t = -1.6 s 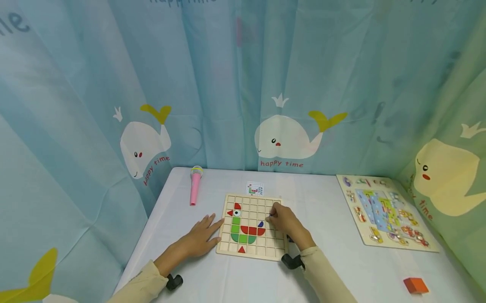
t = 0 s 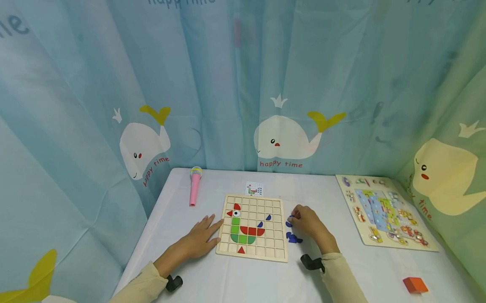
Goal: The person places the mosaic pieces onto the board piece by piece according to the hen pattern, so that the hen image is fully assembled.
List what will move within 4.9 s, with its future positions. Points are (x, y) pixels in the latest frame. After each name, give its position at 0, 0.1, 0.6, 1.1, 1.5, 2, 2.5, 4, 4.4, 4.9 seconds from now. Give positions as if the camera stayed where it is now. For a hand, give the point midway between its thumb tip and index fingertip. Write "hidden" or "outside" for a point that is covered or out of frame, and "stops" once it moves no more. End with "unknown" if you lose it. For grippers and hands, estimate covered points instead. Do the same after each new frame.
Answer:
blue semicircle mosaic piece: (293, 216) (294, 216) (296, 216) (297, 217) (297, 217) (286, 217) (273, 222) (269, 225) stops
right hand: (301, 219) (303, 220) (305, 220) (306, 220) (305, 220) (294, 220) (280, 226) (303, 227) (298, 223) (301, 222)

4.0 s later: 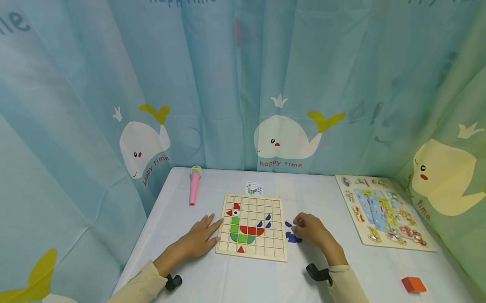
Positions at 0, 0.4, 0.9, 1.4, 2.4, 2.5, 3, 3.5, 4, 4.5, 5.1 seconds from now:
blue semicircle mosaic piece: (289, 224) (289, 221) (293, 219) (292, 220) (270, 231) stops
blue semicircle mosaic piece: (288, 234) (288, 234) (288, 234) (288, 234) hidden hidden hidden (289, 233) (293, 226) (291, 224) (293, 220)
right hand: (302, 227) (298, 223) (301, 222) (299, 223) (278, 234) (278, 234) (281, 232) (300, 230) (302, 228) (300, 226) (305, 221)

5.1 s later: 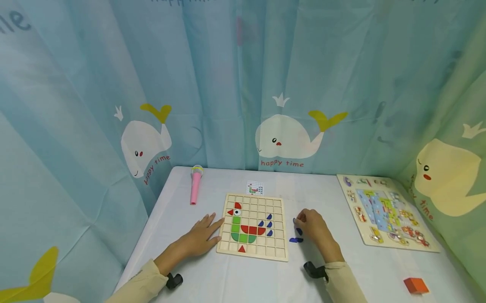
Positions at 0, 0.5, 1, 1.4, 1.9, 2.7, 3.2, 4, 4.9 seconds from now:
blue semicircle mosaic piece: (295, 220) (294, 218) (278, 215) stops
blue semicircle mosaic piece: (299, 240) (299, 240) hidden hidden hidden (299, 239) (304, 228) (300, 223) (287, 219)
right hand: (307, 221) (305, 222) (289, 218) (288, 220) (289, 221) (304, 234) (311, 230) (310, 224) (298, 223)

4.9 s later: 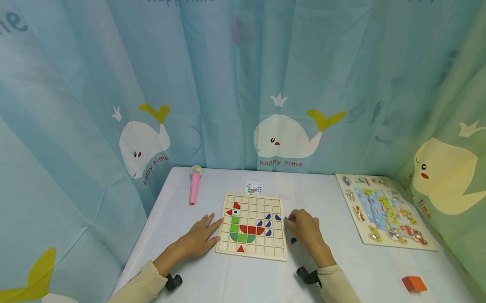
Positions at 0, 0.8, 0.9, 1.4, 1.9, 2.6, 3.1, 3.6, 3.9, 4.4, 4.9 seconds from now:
blue semicircle mosaic piece: (286, 219) (277, 224) stops
blue semicircle mosaic piece: (293, 240) (293, 240) (293, 240) (293, 240) (293, 240) (293, 241) (298, 238) (295, 235) (289, 233) (276, 233) (277, 233)
right hand: (297, 222) (288, 227) (288, 227) (290, 228) (306, 234) (306, 243) (308, 242) (306, 241) (299, 237) (286, 236) (288, 235)

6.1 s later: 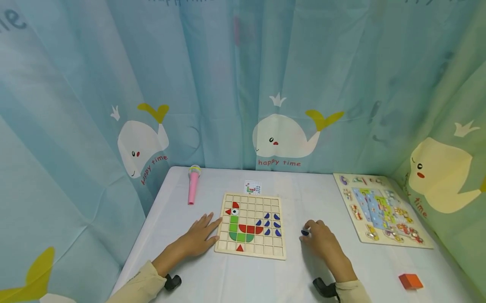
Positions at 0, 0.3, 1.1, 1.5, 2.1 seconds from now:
blue semicircle mosaic piece: (305, 232) (304, 231) (291, 235) (276, 238) hidden
right hand: (312, 234) (312, 234) (301, 239) (287, 242) unknown

